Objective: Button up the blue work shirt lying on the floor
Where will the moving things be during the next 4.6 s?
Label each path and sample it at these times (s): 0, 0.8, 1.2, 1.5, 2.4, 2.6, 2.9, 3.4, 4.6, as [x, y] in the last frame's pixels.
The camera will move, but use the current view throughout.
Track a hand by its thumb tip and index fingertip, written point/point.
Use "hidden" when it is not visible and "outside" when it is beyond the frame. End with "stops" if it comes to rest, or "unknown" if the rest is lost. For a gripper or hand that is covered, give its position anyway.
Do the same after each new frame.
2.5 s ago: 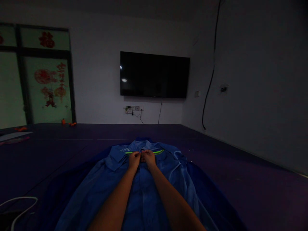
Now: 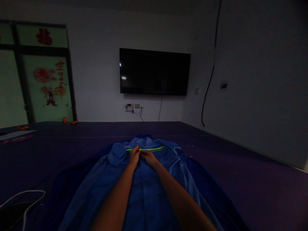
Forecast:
blue work shirt: [142, 184] [143, 188] [144, 190] stops
left hand: [140, 151]/[140, 146] [139, 163]/[141, 164] [141, 162]/[142, 164] [140, 162]/[142, 163] [141, 161]/[142, 163] [141, 160]/[143, 163] [142, 160]/[144, 161] stops
right hand: [141, 156]/[139, 153] [143, 164]/[141, 163] [145, 162]/[143, 162] [145, 160]/[144, 163] [145, 161]/[144, 164] stops

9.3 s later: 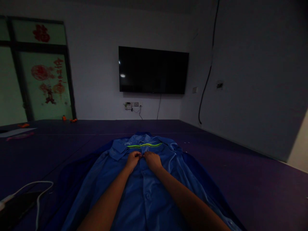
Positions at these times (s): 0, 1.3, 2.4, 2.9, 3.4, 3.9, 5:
left hand: [142, 156]/[143, 156] [142, 156]/[143, 156] [140, 156]/[141, 157] [143, 162]/[141, 161] [143, 175]/[143, 170] [144, 176]/[143, 177] [144, 172]/[141, 165]
right hand: [144, 156]/[145, 157] [144, 156]/[146, 157] [142, 159]/[148, 159] [147, 166]/[143, 166] [148, 178]/[142, 176] [149, 180]/[144, 178] [147, 176]/[146, 175]

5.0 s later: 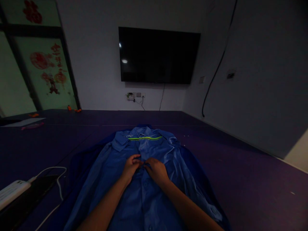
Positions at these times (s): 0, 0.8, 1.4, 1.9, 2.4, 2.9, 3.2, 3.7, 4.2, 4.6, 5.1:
left hand: [143, 163]/[141, 156] [143, 163]/[141, 157] [143, 164]/[141, 158] [142, 165]/[143, 169] [142, 162]/[143, 165] [141, 161]/[142, 164] [142, 161]/[142, 163] [142, 161]/[143, 163] [142, 161]/[144, 161] [142, 162]/[143, 160] [143, 169]/[145, 162]
right hand: [146, 166]/[145, 165] [147, 166]/[144, 168] [148, 166]/[146, 166] [149, 168]/[146, 170] [148, 167]/[144, 169] [147, 168]/[142, 167] [147, 168]/[142, 165] [147, 168]/[142, 164] [147, 169]/[141, 164] [146, 168]/[141, 166] [146, 169]/[141, 171]

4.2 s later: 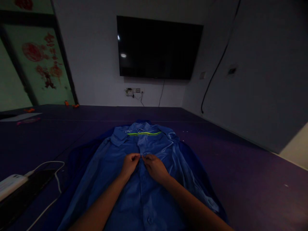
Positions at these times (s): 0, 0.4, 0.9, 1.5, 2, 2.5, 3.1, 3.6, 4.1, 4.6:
left hand: [140, 156]/[142, 156] [141, 157]/[142, 155] [141, 163]/[144, 157] [139, 157]/[141, 159] [139, 155]/[141, 156] [139, 155]/[141, 157] [139, 157]/[140, 157] [140, 158]/[141, 158] [139, 158]/[141, 156] [141, 154]/[139, 160]
right hand: [146, 163]/[140, 158] [145, 163]/[140, 161] [144, 163]/[140, 165] [146, 163]/[139, 160] [145, 163]/[139, 161] [147, 163]/[139, 160] [146, 163]/[141, 162] [145, 163]/[141, 161] [145, 164]/[140, 161] [145, 169]/[150, 173]

